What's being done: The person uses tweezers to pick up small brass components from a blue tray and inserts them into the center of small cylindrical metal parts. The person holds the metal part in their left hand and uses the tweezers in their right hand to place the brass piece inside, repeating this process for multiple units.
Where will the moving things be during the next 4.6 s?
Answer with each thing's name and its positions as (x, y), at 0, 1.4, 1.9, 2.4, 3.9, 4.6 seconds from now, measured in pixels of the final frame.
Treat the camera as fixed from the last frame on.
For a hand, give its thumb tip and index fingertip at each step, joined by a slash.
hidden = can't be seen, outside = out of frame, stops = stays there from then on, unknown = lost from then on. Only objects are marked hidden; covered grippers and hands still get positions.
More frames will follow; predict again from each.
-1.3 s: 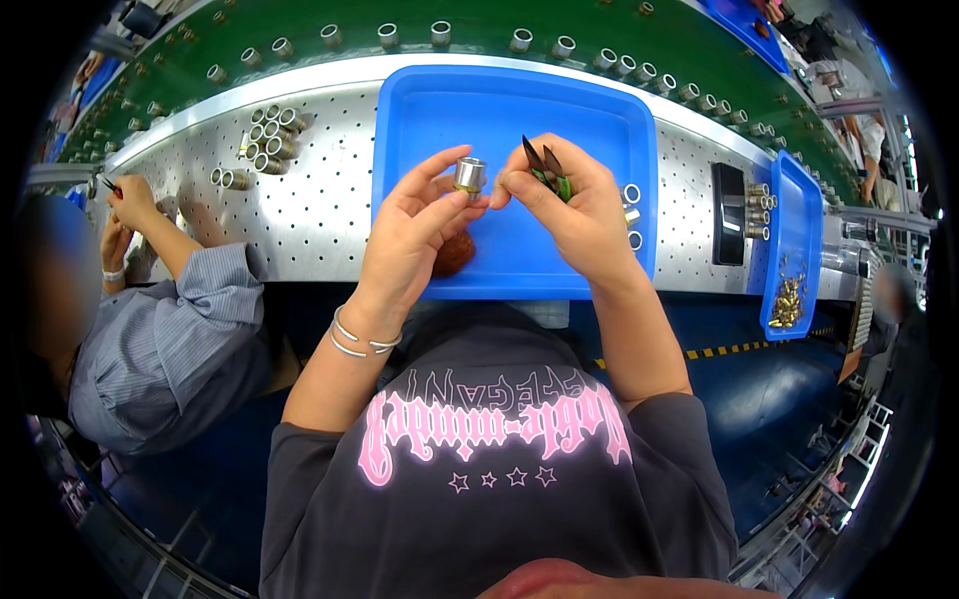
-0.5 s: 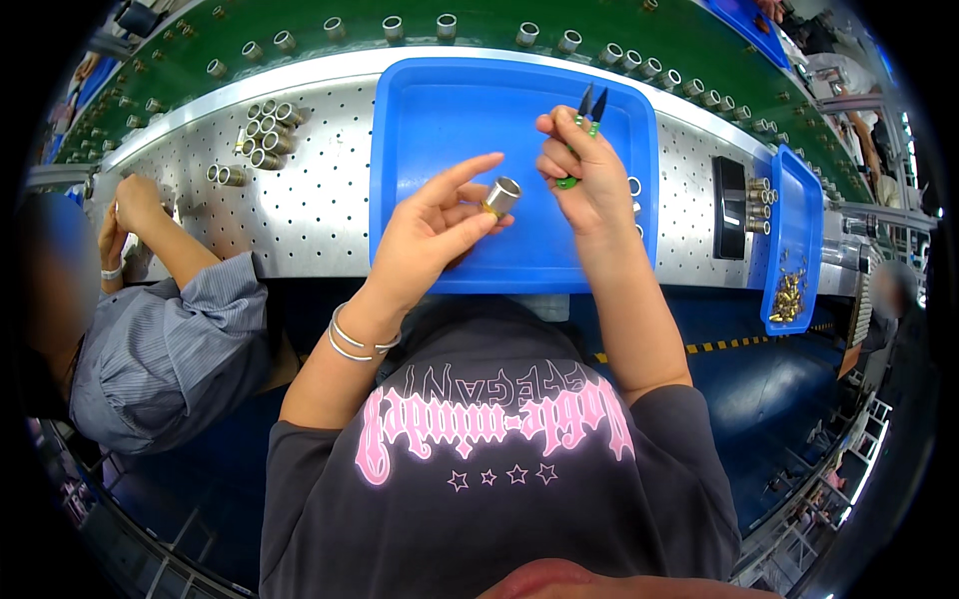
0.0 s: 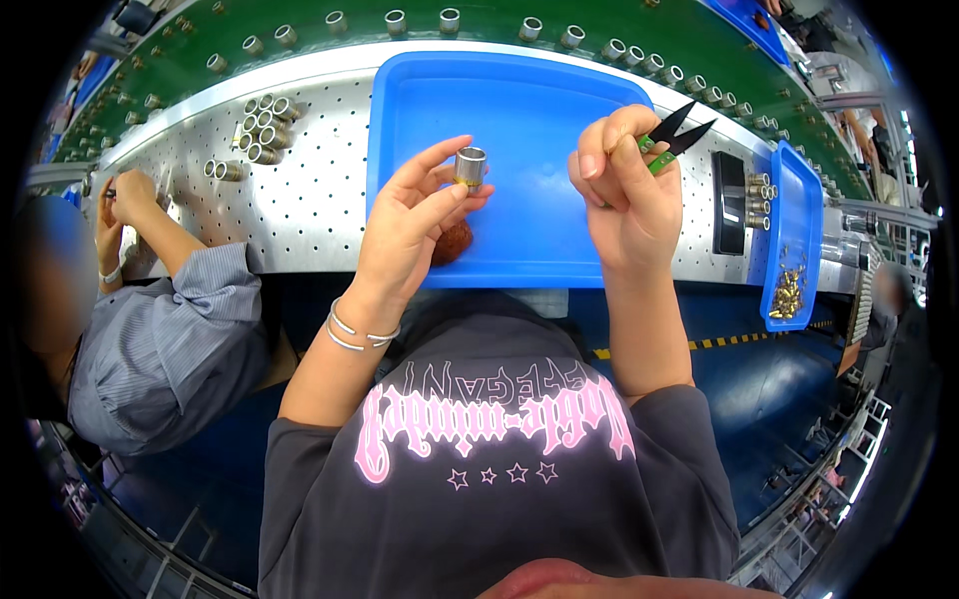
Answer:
green-handled black snips: (664, 144) (512, 176) (518, 181) (497, 178) (520, 183) (509, 180)
silver cylindrical part with brass base: (470, 166) (451, 155) (461, 162) (454, 163) (460, 175) (444, 158)
left hand: (464, 186)/(465, 142) (451, 176)/(444, 132) (459, 181)/(449, 137) (448, 178)/(450, 140) (463, 191)/(471, 149) (453, 179)/(444, 130)
right hand: (626, 138)/(609, 142) (491, 182)/(492, 162) (496, 187)/(499, 168) (474, 190)/(483, 173) (511, 187)/(504, 162) (486, 189)/(490, 165)

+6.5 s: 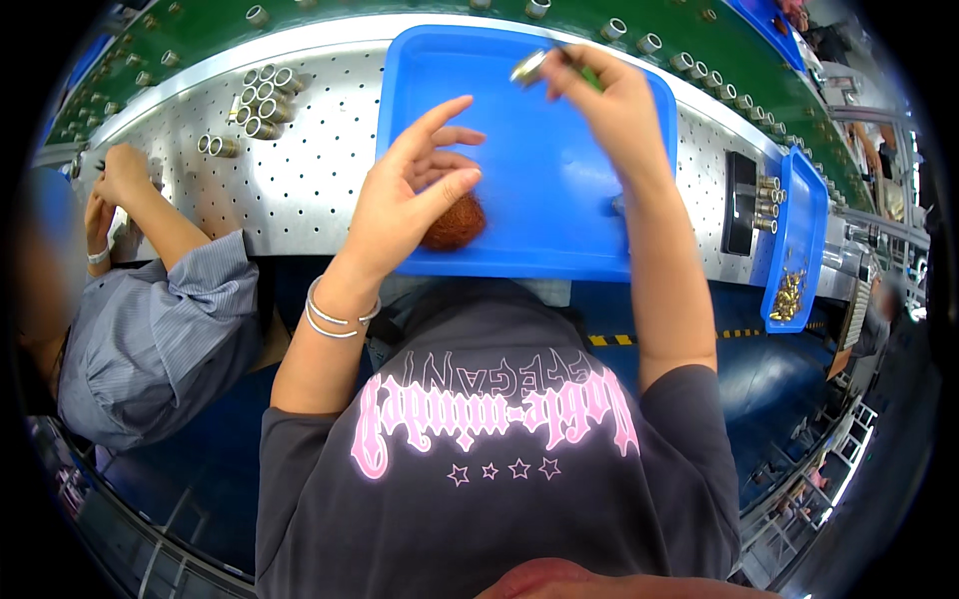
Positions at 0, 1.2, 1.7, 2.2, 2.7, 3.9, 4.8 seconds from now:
green-handled black snips: (578, 67) (519, 128) (574, 138) (554, 153) (535, 164) (558, 177) (591, 152)
silver cylindrical part with brass base: (529, 69) (606, 30) stops
silver cylindrical part with brass base: hidden (470, 136) (478, 155) (476, 151) (468, 148) (470, 153) (483, 161)
left hand: (474, 171)/(475, 115) (461, 153)/(467, 116) (475, 172)/(479, 128) (481, 174)/(477, 127) (473, 172)/(466, 124) stops
right hand: (545, 69)/(539, 68) (483, 142)/(482, 131) (529, 137)/(533, 124) (504, 170)/(505, 153) (492, 168)/(492, 153) (503, 181)/(516, 161) (546, 151)/(539, 153)

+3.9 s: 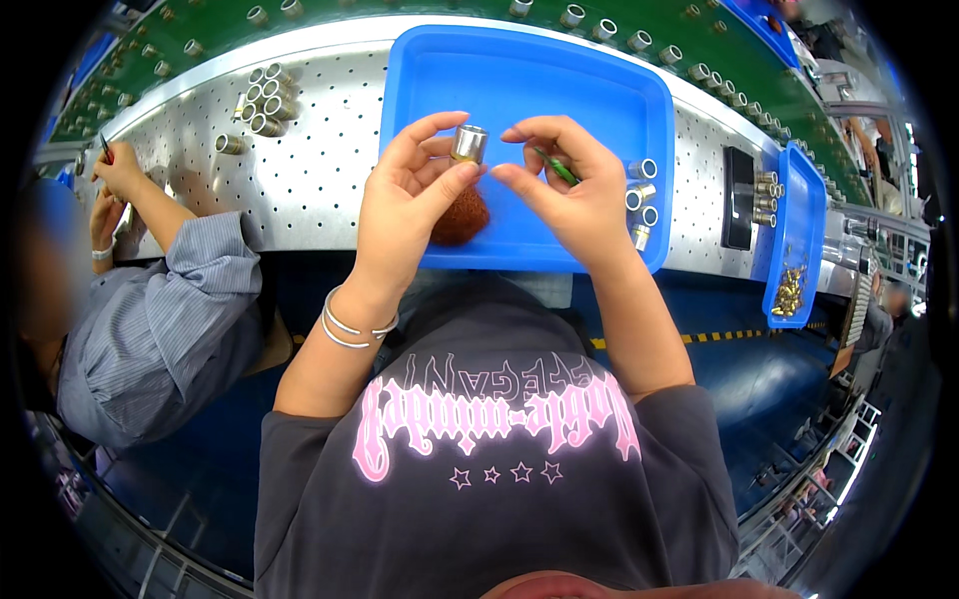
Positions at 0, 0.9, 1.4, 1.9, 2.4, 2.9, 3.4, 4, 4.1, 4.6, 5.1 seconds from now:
green-handled black snips: (556, 165) (587, 137) (604, 164) (579, 136) (530, 168) (536, 172) (520, 163) (533, 159) (542, 154) (559, 146) (571, 147)
left hand: (472, 167)/(463, 118) (473, 167)/(481, 126) (482, 171)/(483, 122) (475, 167)/(474, 121) (470, 166)/(465, 119) (476, 169)/(471, 122) (460, 158)/(463, 115) (471, 153)/(471, 116) (471, 155)/(475, 118) (468, 155)/(479, 124) (494, 171)/(489, 114)
right hand: (502, 170)/(514, 151) (543, 137)/(537, 141) (539, 161)/(535, 162) (531, 127)/(536, 118) (507, 175)/(514, 156) (510, 177)/(519, 160) (491, 174)/(498, 152) (518, 161)/(514, 138) (517, 159)/(517, 138) (520, 145)/(527, 130) (528, 147)/(536, 131)

